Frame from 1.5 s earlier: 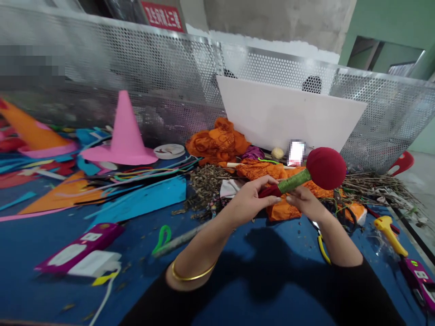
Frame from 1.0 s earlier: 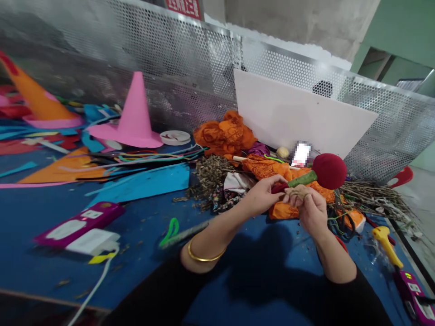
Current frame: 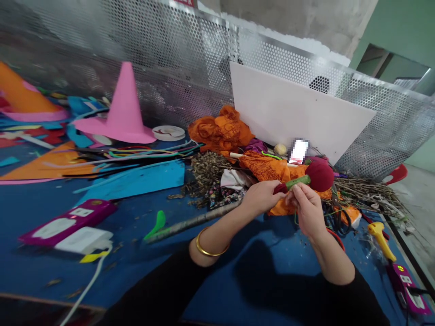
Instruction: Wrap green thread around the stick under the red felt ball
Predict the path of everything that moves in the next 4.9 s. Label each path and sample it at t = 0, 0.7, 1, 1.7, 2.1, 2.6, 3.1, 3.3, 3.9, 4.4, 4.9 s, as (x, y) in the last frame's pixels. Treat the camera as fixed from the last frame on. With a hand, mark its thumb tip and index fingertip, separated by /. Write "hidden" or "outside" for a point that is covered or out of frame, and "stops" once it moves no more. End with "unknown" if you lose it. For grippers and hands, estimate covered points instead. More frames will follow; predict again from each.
long stick with red felt ball and green wrapping: (285, 187) (287, 197) (287, 198) (293, 202) (293, 202) (285, 188) (287, 190) (284, 185) (288, 185) (288, 186) (287, 194)
small ball of tan-green thread: (294, 197) (305, 180) (302, 182) hidden hidden (340, 191) (325, 194) (318, 195) (299, 199) (297, 203) (299, 184)
left hand: (284, 192)/(279, 195) (287, 203)/(283, 201) (287, 203)/(280, 202) (284, 207)/(292, 192) (287, 205)/(292, 196) (279, 194)/(279, 188) (290, 201)/(287, 193) (287, 195)/(284, 186) (288, 194)/(287, 190) (287, 193)/(284, 192) (285, 200)/(281, 200)
right hand: (294, 185)/(291, 199) (300, 184)/(296, 197) (297, 183)/(295, 196) (299, 182)/(300, 193) (296, 183)/(299, 195) (338, 174)/(337, 183) (302, 189)/(299, 183) (282, 197)/(278, 198) (302, 182)/(299, 195) (299, 185)/(297, 200) (299, 186)/(295, 197)

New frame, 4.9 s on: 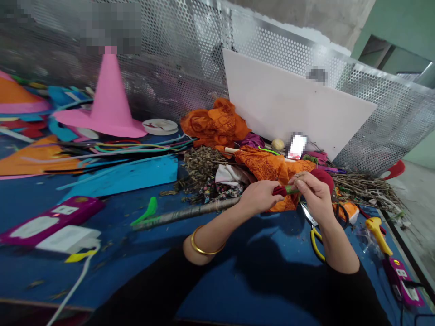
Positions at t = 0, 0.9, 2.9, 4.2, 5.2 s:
long stick with red felt ball and green wrapping: (284, 190) (290, 198) (281, 175) (287, 196) (294, 202)
left hand: (283, 197)/(278, 197) (281, 202)/(288, 187) (282, 186)/(280, 178) (283, 201)/(280, 195) (283, 204)/(286, 202)
right hand: (297, 182)/(292, 193) (293, 179)/(288, 186) (302, 188)/(295, 200) (297, 176)/(293, 190) (291, 174)/(289, 184)

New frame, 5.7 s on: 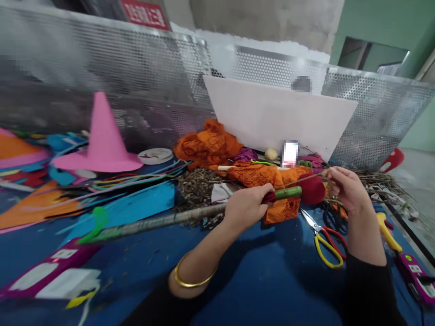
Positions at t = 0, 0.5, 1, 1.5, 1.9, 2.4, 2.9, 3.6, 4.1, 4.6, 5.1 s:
long stick with red felt ball and green wrapping: (275, 195) (276, 195) (268, 183) (280, 188) (281, 191) (284, 200) (287, 207) (292, 210) (279, 196) (274, 194) (268, 183)
small ball of tan-green thread: (333, 187) (311, 189) (286, 191) (283, 204) (282, 206) hidden hidden hidden hidden hidden (281, 192)
left hand: (269, 202)/(269, 197) (276, 207)/(274, 198) (270, 195)/(268, 186) (276, 200)/(279, 191) (276, 201)/(279, 194) (280, 208)/(280, 205) (275, 211)/(278, 210) (280, 213)/(286, 209) (269, 203)/(274, 198) (272, 207)/(272, 195) (269, 198)/(267, 187)
right hand: (330, 170)/(329, 177) (299, 182)/(297, 179) (276, 200)/(277, 209) (287, 190)/(290, 204) (284, 191)/(286, 205) (284, 188)/(279, 196) (285, 185)/(280, 192) (285, 187)/(281, 196) (317, 181)/(321, 188) (295, 191)/(296, 189) (281, 202)/(277, 211)

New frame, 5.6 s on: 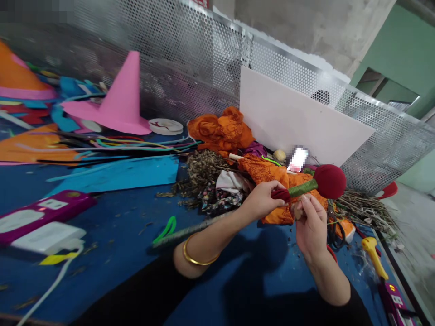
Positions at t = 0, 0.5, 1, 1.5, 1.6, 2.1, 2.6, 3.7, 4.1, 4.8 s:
long stick with red felt ball and green wrapping: (289, 193) (288, 196) (288, 208) (288, 215) (289, 215) (291, 217) (292, 213) (295, 204) (286, 189) (288, 191)
small ball of tan-green thread: (297, 210) (296, 212) hidden hidden hidden hidden hidden hidden (301, 204) (307, 202)
left hand: (285, 204)/(287, 195) (282, 205)/(284, 199) (285, 216)/(285, 213) (283, 219)/(282, 211) (282, 219)/(282, 212) (281, 220)/(288, 213) (284, 213)/(286, 214) (293, 216)/(295, 203) (286, 202)/(284, 188) (291, 203)/(289, 196)
right hand: (304, 196)/(302, 211) (299, 197)/(296, 211) (299, 194)/(293, 203) (295, 189)/(289, 196) (295, 189)/(289, 196) (292, 191)/(287, 199) (299, 192)/(299, 201) (308, 207)/(296, 196) (301, 200)/(296, 214) (316, 192)/(308, 208)

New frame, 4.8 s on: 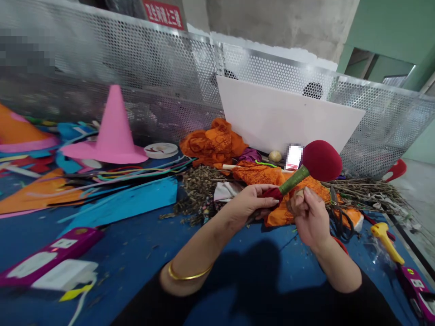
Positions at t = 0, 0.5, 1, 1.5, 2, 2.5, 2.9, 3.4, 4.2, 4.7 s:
long stick with red felt ball and green wrapping: (280, 191) (282, 190) (284, 192) (278, 195) (277, 198) (280, 196) (282, 193) (282, 192) (283, 203) (286, 205)
small ball of tan-green thread: (298, 200) (297, 204) (295, 203) (289, 208) (288, 207) (292, 206) (294, 202) (298, 201) (302, 187) (300, 187)
left hand: (283, 204)/(284, 196) (279, 200)/(282, 189) (285, 205)/(284, 194) (285, 201)/(284, 190) (275, 210)/(273, 213) (284, 204)/(277, 207) (286, 203)/(280, 205) (281, 200)/(284, 194) (280, 207)/(280, 211) (280, 210)/(281, 210)
right hand: (306, 188)/(301, 206) (305, 183)/(301, 192) (296, 185)/(298, 189) (289, 191)/(290, 191) (287, 191)/(289, 195) (292, 189)/(293, 192) (295, 186)/(296, 191) (304, 183)/(296, 192) (297, 195)/(289, 206) (299, 190)/(291, 199)

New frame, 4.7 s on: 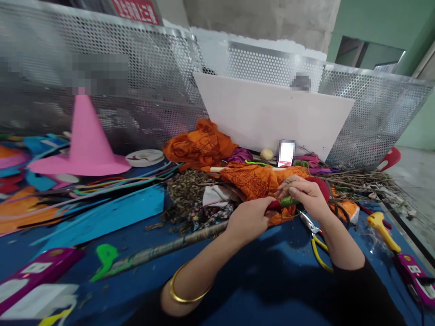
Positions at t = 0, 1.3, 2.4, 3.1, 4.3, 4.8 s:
long stick with red felt ball and green wrapping: (279, 204) (279, 203) (272, 195) (272, 188) (278, 200) (280, 202)
small ball of tan-green thread: (288, 185) hidden hidden (284, 195) (288, 187) (284, 185)
left hand: (273, 210)/(274, 209) (271, 208)/(276, 200) (272, 206)/(273, 193) (276, 199)/(275, 191) (273, 209)/(278, 205) (275, 212)/(280, 206)

